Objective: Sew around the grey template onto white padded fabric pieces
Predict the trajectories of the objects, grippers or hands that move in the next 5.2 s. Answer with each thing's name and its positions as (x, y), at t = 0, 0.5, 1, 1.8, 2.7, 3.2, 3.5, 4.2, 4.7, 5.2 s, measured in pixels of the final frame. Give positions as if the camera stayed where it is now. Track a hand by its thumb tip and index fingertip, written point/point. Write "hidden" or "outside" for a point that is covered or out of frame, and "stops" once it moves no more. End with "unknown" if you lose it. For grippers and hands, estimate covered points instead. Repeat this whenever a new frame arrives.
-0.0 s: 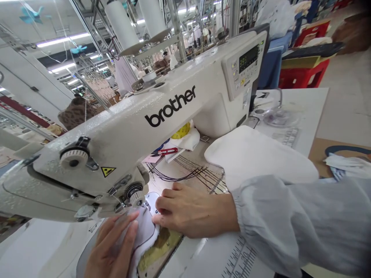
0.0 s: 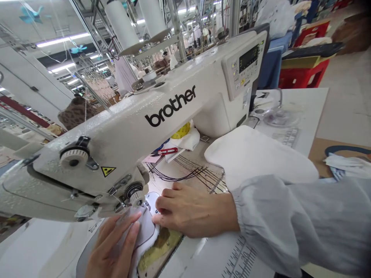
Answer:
grey template: (110, 249) (105, 250) (103, 254) (100, 253) (95, 256) (94, 261) (98, 263) (104, 267) (108, 267) (115, 268)
white padded fabric piece: (119, 249) (113, 249) (110, 254) (105, 253) (98, 256) (97, 264) (99, 266) (105, 269) (109, 269) (116, 269)
left hand: (133, 229)/(137, 216) (143, 229)/(148, 217) (143, 229)/(149, 218) (141, 230)/(148, 216) (142, 226)/(147, 215) (137, 226)/(148, 213) (135, 227)/(147, 213) stops
right hand: (167, 222)/(162, 220) (166, 220)/(162, 219) (166, 223)/(162, 223) (167, 222)/(160, 225) (168, 214)/(160, 220) (166, 217)/(165, 218) stops

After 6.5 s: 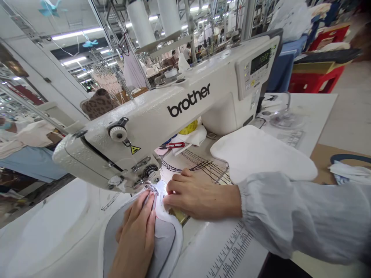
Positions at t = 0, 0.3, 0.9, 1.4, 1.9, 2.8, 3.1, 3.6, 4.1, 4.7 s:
grey template: (138, 241) (136, 242) (140, 238) (148, 242) (147, 242) (148, 241) (147, 237) (144, 230) (142, 230) (139, 223)
white padded fabric piece: (140, 241) (139, 242) (143, 238) (151, 242) (149, 242) (151, 243) (150, 238) (146, 231) (144, 231) (142, 225)
left hand: (150, 211)/(154, 196) (151, 214)/(153, 195) (151, 218)/(153, 199) (156, 216)/(154, 198) (155, 212)/(155, 197) (155, 205)/(153, 195) (153, 202)/(152, 193) (150, 198)/(149, 192) (150, 197)/(153, 195) (151, 194)/(148, 208)
right hand: (174, 203)/(172, 205) (174, 240)/(169, 232) (177, 238)/(172, 232) (183, 225)/(179, 222) (181, 222)/(178, 220) (179, 208)/(177, 211) (178, 203)/(178, 207) (174, 202)/(179, 204) (173, 205)/(179, 206) (170, 210)/(176, 210)

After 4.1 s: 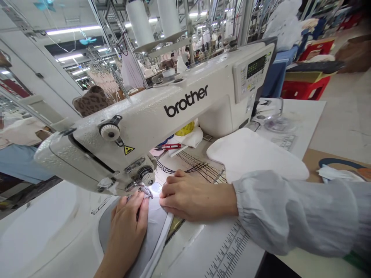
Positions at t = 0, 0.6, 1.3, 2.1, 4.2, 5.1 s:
grey template: (133, 235) (131, 227) (129, 221) (130, 215) (113, 231) (125, 223)
white padded fabric piece: (136, 236) (134, 230) (132, 225) (132, 217) (115, 233) (127, 224)
left hand: (144, 199)/(146, 197) (145, 197)/(141, 211) (143, 197)/(144, 204) (148, 199)/(153, 194) (157, 200)/(149, 188) (145, 198)/(146, 193)
right hand: (167, 208)/(173, 209) (164, 214)/(170, 214) (163, 211)/(168, 214) (167, 204)/(163, 217) (129, 258)/(137, 251) (163, 220)/(170, 216)

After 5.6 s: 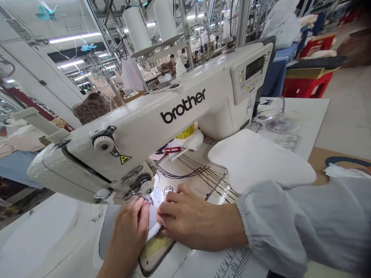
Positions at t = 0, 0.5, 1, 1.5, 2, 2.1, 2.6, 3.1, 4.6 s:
grey template: (125, 229) (123, 222) (124, 221) (121, 220) (119, 223) (118, 224) (115, 227) (114, 230) (104, 244)
white padded fabric piece: (127, 230) (125, 224) (126, 223) (123, 221) (121, 225) (119, 226) (117, 229) (116, 232) (108, 245)
left hand: (145, 201)/(148, 208) (144, 201)/(145, 214) (146, 204)/(146, 216) (145, 209)/(147, 203) (145, 213)/(148, 204) (145, 213)/(148, 203) (145, 211)/(147, 203) (144, 213)/(147, 203) (142, 218)/(147, 204)
right hand: (162, 228)/(170, 224) (158, 231)/(164, 224) (158, 231)/(165, 224) (155, 232)/(161, 220) (154, 233)/(161, 215) (155, 232)/(162, 216) (157, 227)/(161, 215) (157, 226)/(163, 214) (157, 225)/(165, 215)

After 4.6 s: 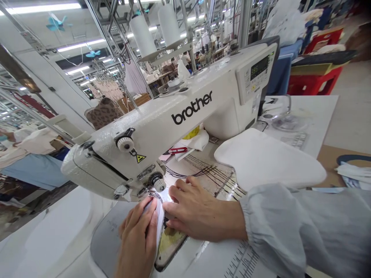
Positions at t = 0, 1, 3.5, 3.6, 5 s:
grey template: (119, 239) (124, 253) hidden hidden hidden
white padded fabric piece: (123, 241) (129, 253) hidden hidden hidden
white padded fabric piece: hidden hidden (137, 237) (137, 235) (129, 227)
left hand: (152, 216)/(156, 202) (157, 212)/(158, 203) (164, 237)/(166, 216) (164, 234)/(165, 215) (155, 224)/(160, 212)

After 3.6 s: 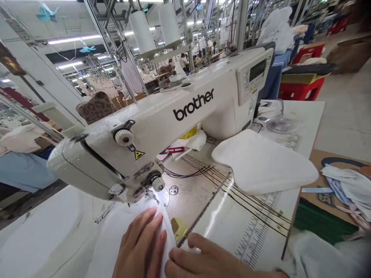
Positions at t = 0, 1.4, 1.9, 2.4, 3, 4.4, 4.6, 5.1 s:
white padded fabric piece: (131, 239) (122, 230) (143, 221) (131, 225) (122, 238) (130, 244) (130, 245) (138, 244)
left hand: (159, 237)/(161, 216) (150, 227)/(156, 213) unknown

